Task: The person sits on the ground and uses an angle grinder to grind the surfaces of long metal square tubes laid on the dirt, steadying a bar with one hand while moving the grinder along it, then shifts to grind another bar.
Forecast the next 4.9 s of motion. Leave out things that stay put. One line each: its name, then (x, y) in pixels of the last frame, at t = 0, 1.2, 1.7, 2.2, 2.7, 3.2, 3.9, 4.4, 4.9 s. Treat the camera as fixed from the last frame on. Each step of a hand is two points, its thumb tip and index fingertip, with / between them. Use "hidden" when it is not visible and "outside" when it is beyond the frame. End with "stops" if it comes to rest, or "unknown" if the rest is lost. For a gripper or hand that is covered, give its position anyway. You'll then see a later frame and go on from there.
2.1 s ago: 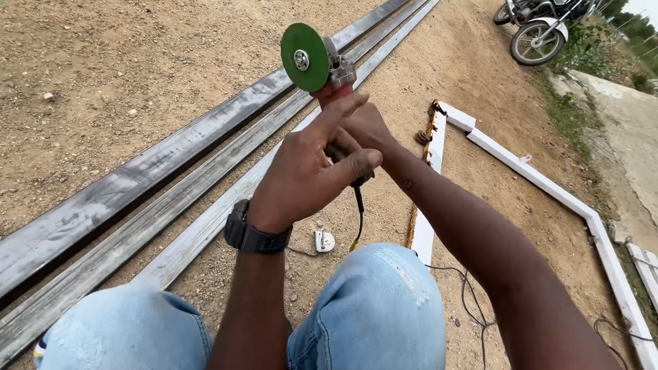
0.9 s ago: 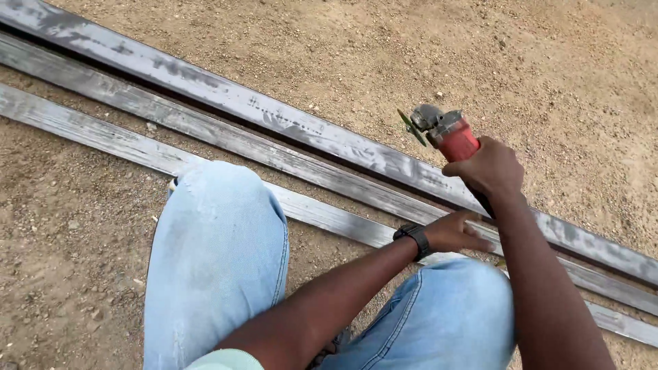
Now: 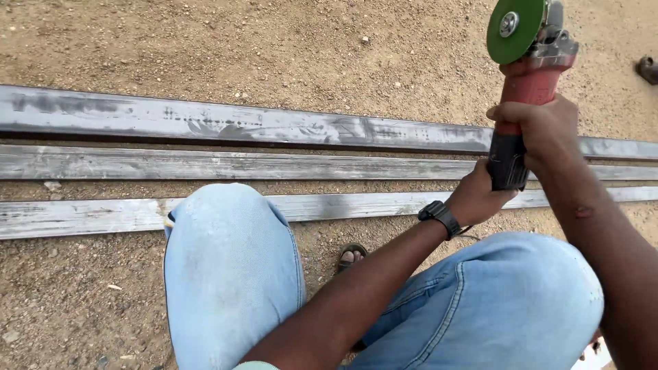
red angle grinder with green disc: (527, 95) (439, 173) (440, 150) (498, 131) (479, 154) (475, 159) (452, 141) (448, 140) (445, 138)
wide rectangular steel tube: (319, 129) (319, 129) (319, 129) (427, 131) (412, 127) (377, 137) (349, 144) (357, 145) (385, 155)
left hand: (517, 192)/(493, 169) (233, 64)/(233, 39) unknown
right hand: (495, 110)/(505, 106) (427, 178)/(427, 177) (428, 159)/(431, 152) (501, 155)/(513, 113) (492, 178)/(482, 146) (487, 185)/(484, 153) (453, 170)/(458, 147) (451, 168)/(456, 149) (448, 168)/(454, 149)

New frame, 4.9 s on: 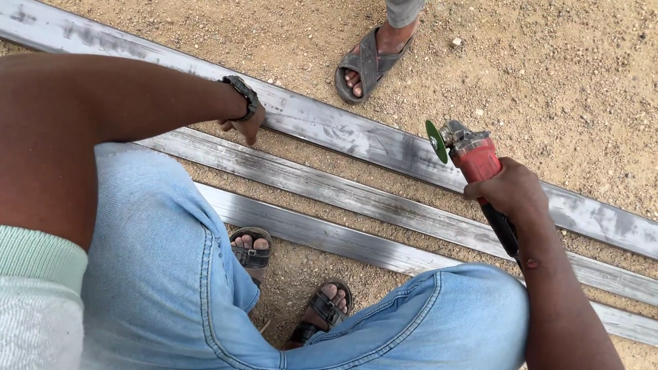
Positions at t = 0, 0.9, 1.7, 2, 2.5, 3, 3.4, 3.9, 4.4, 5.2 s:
red angle grinder with green disc: (480, 164) (473, 167) (453, 181) (458, 177) (465, 152) (528, 152) (556, 165) (464, 160) (432, 156) (421, 157)
left hand: (249, 146)/(239, 127) (259, 153)/(244, 137) (273, 164)/(255, 148) (276, 162)/(258, 146) (327, 164)/(323, 141) (477, 236)/(464, 190) (501, 250)/(493, 214) (499, 249)/(471, 224) (499, 235)/(444, 198) (475, 244)/(453, 168)
right hand: (470, 198)/(489, 181) (467, 201)/(486, 179) (452, 210)/(463, 193) (456, 209)/(467, 190) (445, 180)/(458, 180) (507, 148)/(513, 158) (529, 170)/(537, 168) (449, 181)/(457, 177) (428, 184)/(441, 178) (425, 185)/(433, 183)

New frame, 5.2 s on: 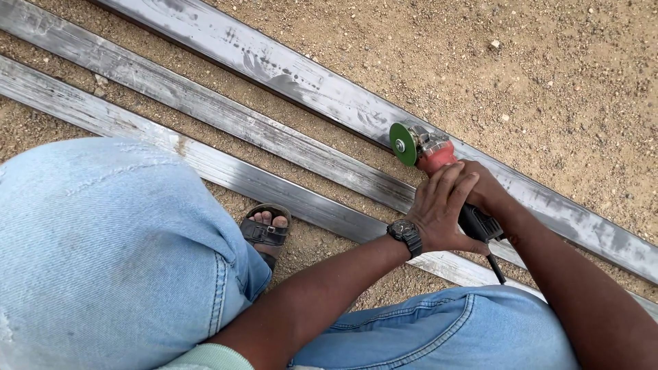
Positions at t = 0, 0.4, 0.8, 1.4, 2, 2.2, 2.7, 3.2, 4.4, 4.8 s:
red angle grinder with green disc: (439, 158) (439, 158) (438, 157) (438, 157) (438, 156) (438, 155) (437, 154) (436, 150) (434, 143) (431, 141)
left hand: (484, 256)/(474, 175) (481, 251)/(472, 173) (481, 249)/(470, 172) (479, 248)/(469, 171) (478, 249)/(468, 171) (478, 249)/(468, 171) (479, 247)/(467, 168) (475, 245)/(463, 164) (471, 236)/(458, 155) (471, 233)/(456, 153)
right hand: (437, 187)/(445, 186) (438, 188)/(445, 185) (436, 187)/(446, 183) (435, 186)/(444, 180) (434, 185)/(444, 179) (435, 185)/(445, 181) (435, 185)/(446, 182) (434, 182)/(445, 180) (433, 174)/(442, 172) (429, 170)/(440, 170)

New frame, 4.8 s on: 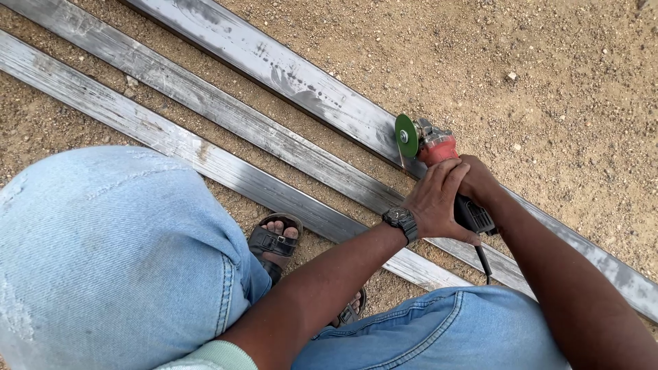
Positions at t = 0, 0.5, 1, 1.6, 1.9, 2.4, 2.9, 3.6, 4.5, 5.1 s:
red angle grinder with green disc: (440, 152) (439, 150) (437, 146) (438, 144) (438, 142) (436, 140) (434, 139) (445, 154) (444, 171) (448, 177)
left hand: (475, 245)/(464, 165) (473, 242)/(463, 162) (470, 239)/(460, 158) (469, 235)/(460, 156) (468, 236)/(460, 155) (467, 233)/(458, 152) (462, 233)/(455, 151) (489, 232)/(466, 163) (490, 261)/(466, 182) (495, 266)/(471, 187)
right hand: (437, 181)/(447, 183) (436, 179)/(444, 179) (431, 176)/(441, 176) (430, 173)/(438, 174) (431, 173)/(440, 174) (429, 170)/(439, 170) (426, 169)/(435, 168) (437, 182)/(446, 181) (441, 201)/(446, 197) (445, 206)/(451, 202)

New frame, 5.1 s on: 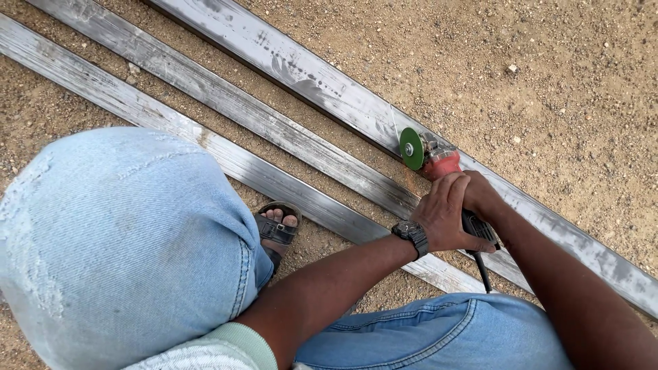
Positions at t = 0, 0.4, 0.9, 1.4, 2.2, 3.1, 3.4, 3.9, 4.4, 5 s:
red angle grinder with green disc: (443, 166) (444, 167) (444, 166) (441, 159) (443, 152) (435, 156) stops
left hand: (488, 252)/(465, 175) (491, 254)/(467, 174) (490, 252)/(466, 173) (489, 242)/(462, 166) (488, 234)/(469, 159) (481, 238)/(457, 161) (482, 236)/(456, 161) stops
right hand: (440, 196)/(446, 192) (443, 198)/(447, 192) (443, 198)/(449, 192) (440, 191)/(446, 187) (439, 182)/(449, 180) (433, 186)/(439, 183) stops

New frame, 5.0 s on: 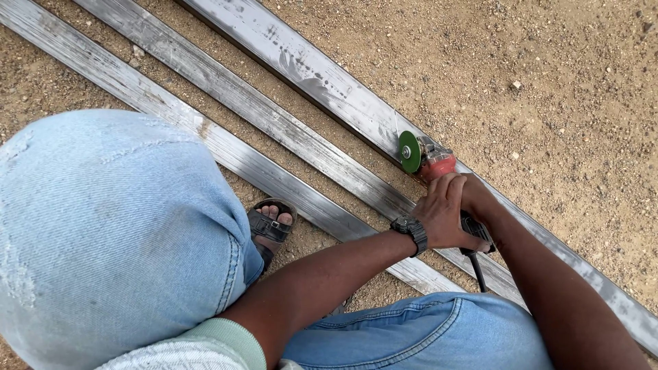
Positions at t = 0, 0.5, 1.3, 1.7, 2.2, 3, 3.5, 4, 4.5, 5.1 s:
red angle grinder with green disc: (440, 169) (441, 158) (439, 158) (439, 158) (438, 158) (436, 155) (435, 154) (434, 151) (435, 150) (483, 152)
left hand: (482, 251)/(460, 174) (482, 240)/(462, 164) (482, 239)/(460, 164) (482, 239)/(460, 163) (479, 239)/(459, 164) (475, 237)/(455, 161) (471, 235)/(454, 160) (469, 236)/(454, 160) (470, 235)/(454, 159) (464, 248)/(491, 214)
right hand: (436, 199)/(444, 194) (434, 186)/(439, 184) (436, 184)/(443, 185) (437, 186)/(445, 186) (435, 185)/(444, 187) (432, 184)/(442, 185) (431, 182)/(438, 182) (426, 180)/(436, 181) (428, 180)/(437, 179) (467, 170)/(467, 172)

